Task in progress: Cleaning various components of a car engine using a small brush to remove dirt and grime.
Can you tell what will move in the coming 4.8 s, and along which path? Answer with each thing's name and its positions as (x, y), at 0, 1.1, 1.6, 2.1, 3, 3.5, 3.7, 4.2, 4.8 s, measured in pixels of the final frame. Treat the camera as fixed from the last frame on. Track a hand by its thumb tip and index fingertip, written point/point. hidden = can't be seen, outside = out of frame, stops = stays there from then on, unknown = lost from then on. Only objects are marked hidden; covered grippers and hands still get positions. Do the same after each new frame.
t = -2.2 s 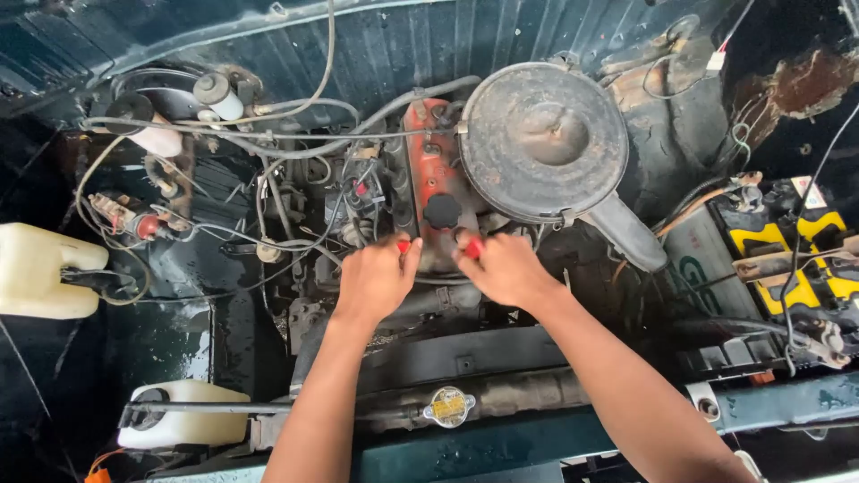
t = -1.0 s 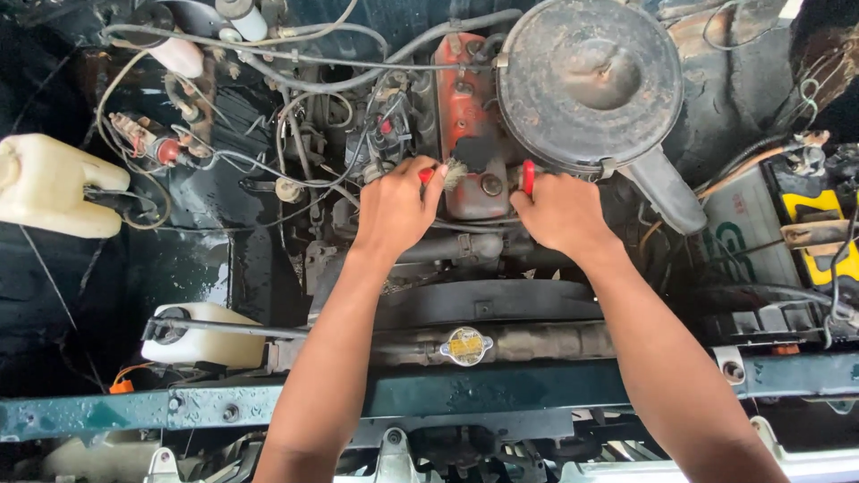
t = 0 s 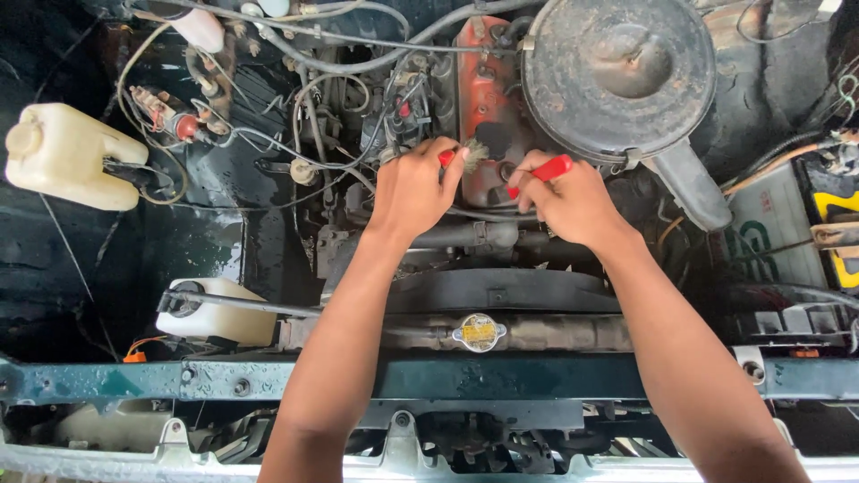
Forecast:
red-tipped brush with pale bristles: (456, 156) (433, 154) (451, 162) (462, 169) (462, 170) (464, 178) stops
red brush with dark bristles: (537, 176) (528, 166) (559, 180) (540, 188) (548, 176) (563, 163) (503, 196) (530, 172) (523, 175)
left hand: (463, 155)/(455, 155) (442, 141)/(427, 156) (464, 153)/(451, 159) (473, 163)/(458, 173) (477, 163)/(460, 173) (482, 171)/(450, 196) (481, 170)/(449, 199) (484, 167)/(456, 194) (480, 174)/(452, 200)
right hand: (521, 182)/(514, 192) (525, 156)/(507, 163) (539, 177)/(548, 208) (517, 191)/(520, 216) (522, 173)/(554, 210) (531, 156)/(560, 193) (478, 209)/(492, 228) (509, 178)/(527, 202) (514, 190)/(530, 211)

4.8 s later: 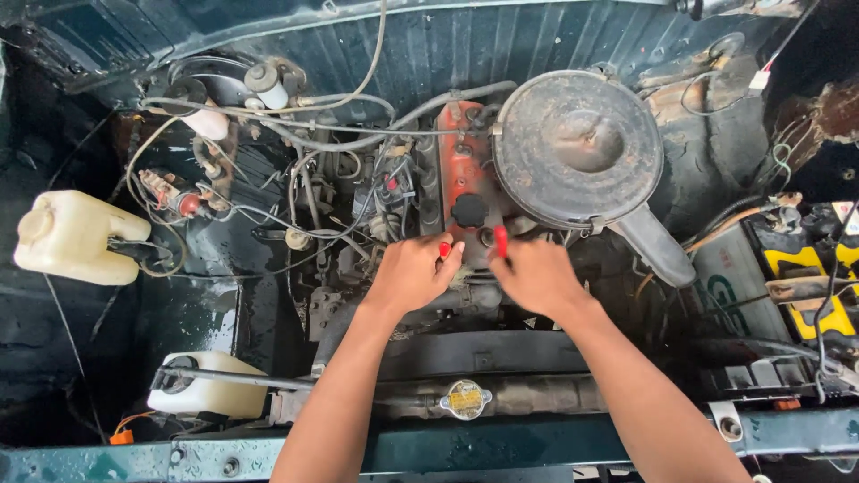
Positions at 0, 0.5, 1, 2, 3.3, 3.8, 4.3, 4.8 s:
red-tipped brush with pale bristles: (446, 252) (445, 252) (441, 247) (446, 251) (422, 223) (390, 226) (397, 243) (376, 233)
red brush with dark bristles: (501, 244) (520, 227) (494, 248) (509, 244) (517, 240) (455, 276) (475, 251) (483, 248)
left hand: (460, 247)/(436, 271) (457, 245)/(434, 274) (458, 241)/(433, 264) (456, 252)/(446, 248) (432, 220)/(424, 218) (401, 219)/(373, 245) (405, 239)/(394, 246) (382, 226)/(374, 239)
right hand: (493, 259)/(510, 277) (510, 241)/(528, 248) (479, 252)/(477, 255) (494, 251)/(508, 260) (510, 252)/(533, 270) (440, 281)/(440, 285) (470, 260)/(493, 271) (477, 259)/(496, 266)

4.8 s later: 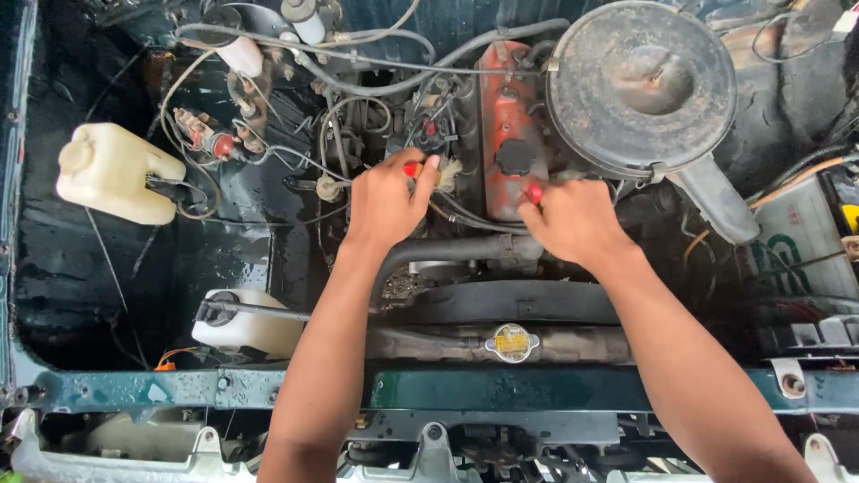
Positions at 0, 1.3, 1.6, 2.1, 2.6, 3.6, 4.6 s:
red-tipped brush with pale bristles: (425, 170) (447, 196) (445, 175) (439, 178) (442, 183) (447, 187) (463, 192)
red brush with dark bristles: (534, 193) (512, 247) (526, 192) (508, 205) (517, 203) (558, 169) (552, 169)
left hand: (433, 162)/(422, 178) (456, 180)/(438, 207) (452, 169)/(447, 175) (449, 170)/(441, 178) (453, 175)/(442, 182) (458, 179)/(444, 192) (475, 188)/(462, 192)
right hand: (527, 205)/(546, 213) (499, 248)/(501, 271) (509, 190)/(508, 195) (493, 208)/(491, 213) (504, 213)/(514, 219) (551, 181)/(572, 193) (542, 162)/(536, 175)

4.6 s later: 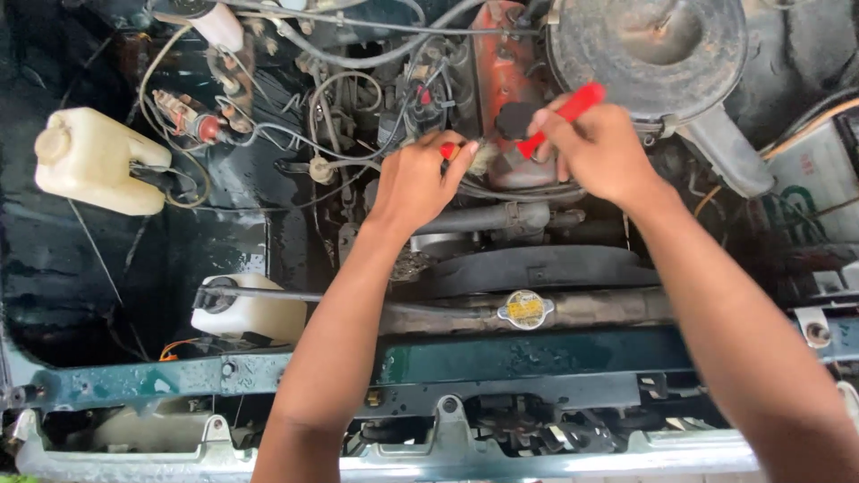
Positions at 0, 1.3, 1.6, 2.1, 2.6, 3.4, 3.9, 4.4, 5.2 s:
red-tipped brush with pale bristles: (460, 153) (455, 150) (457, 146) (462, 151) (445, 138) (432, 135) (413, 125) (412, 122) (422, 128)
red brush with dark bristles: (554, 122) (532, 168) (569, 136) (556, 157) (550, 168) (553, 163) (499, 184) (512, 151) (489, 163)
left hand: (473, 148)/(459, 154) (464, 146)/(456, 148) (464, 144)/(462, 139) (469, 156)/(468, 147) (454, 142)/(450, 133) (439, 131)/(435, 132) (421, 114)/(414, 126) (422, 113)/(412, 126) (433, 124)/(418, 131)
right hand: (543, 115)/(537, 130) (518, 177)/(522, 192) (557, 139)/(558, 142) (545, 156)/(549, 160) (540, 170)/(539, 173) (544, 165)/(539, 167) (501, 181)/(474, 184) (509, 148)/(491, 142) (484, 166)/(505, 178)

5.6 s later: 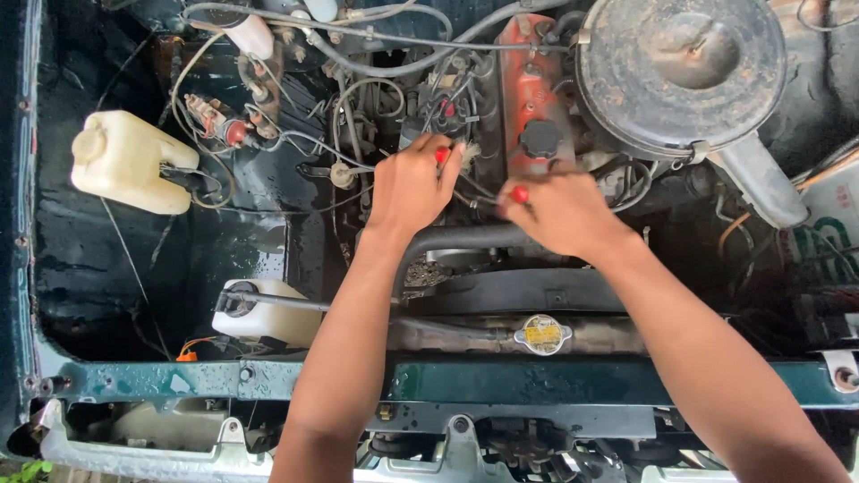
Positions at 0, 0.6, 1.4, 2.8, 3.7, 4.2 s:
red-tipped brush with pale bristles: (450, 154) (445, 155) (439, 156) (453, 167) (457, 168) (469, 170)
red brush with dark bristles: (515, 195) (508, 209) (488, 211) (515, 206) (513, 213) (566, 168)
left hand: (461, 150)/(448, 156) (454, 145)/(435, 175) (449, 144)/(424, 173) (459, 145)/(431, 191) (471, 154)/(443, 189) (478, 150)/(465, 187)
right hand: (509, 201)/(510, 205) (499, 207)/(507, 218) (487, 221)/(471, 212) (514, 190)/(509, 213) (504, 206)/(507, 220) (556, 160)/(559, 168)

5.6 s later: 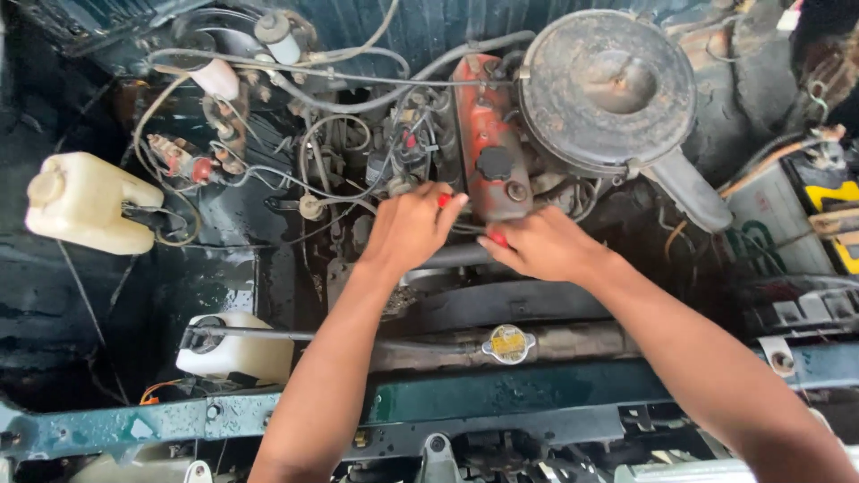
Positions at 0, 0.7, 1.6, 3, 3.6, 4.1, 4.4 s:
red-tipped brush with pale bristles: (447, 203) (451, 204) (444, 198) (476, 206) (478, 178) (478, 173) (473, 168)
red brush with dark bristles: (495, 237) (507, 237) (509, 227) (544, 172) (512, 161) (533, 162) (534, 173)
left hand: (465, 198)/(444, 207) (463, 204)/(455, 209) (451, 197)/(447, 197) (482, 212)/(482, 200) (485, 180)/(480, 175) (492, 168)/(474, 175) (485, 162)/(466, 169)
right hand: (482, 238)/(511, 247) (497, 232)/(508, 242) (497, 226)/(499, 235) (531, 168)/(537, 171) (504, 165)/(506, 159) (528, 151)/(530, 167) (528, 167)/(537, 173)

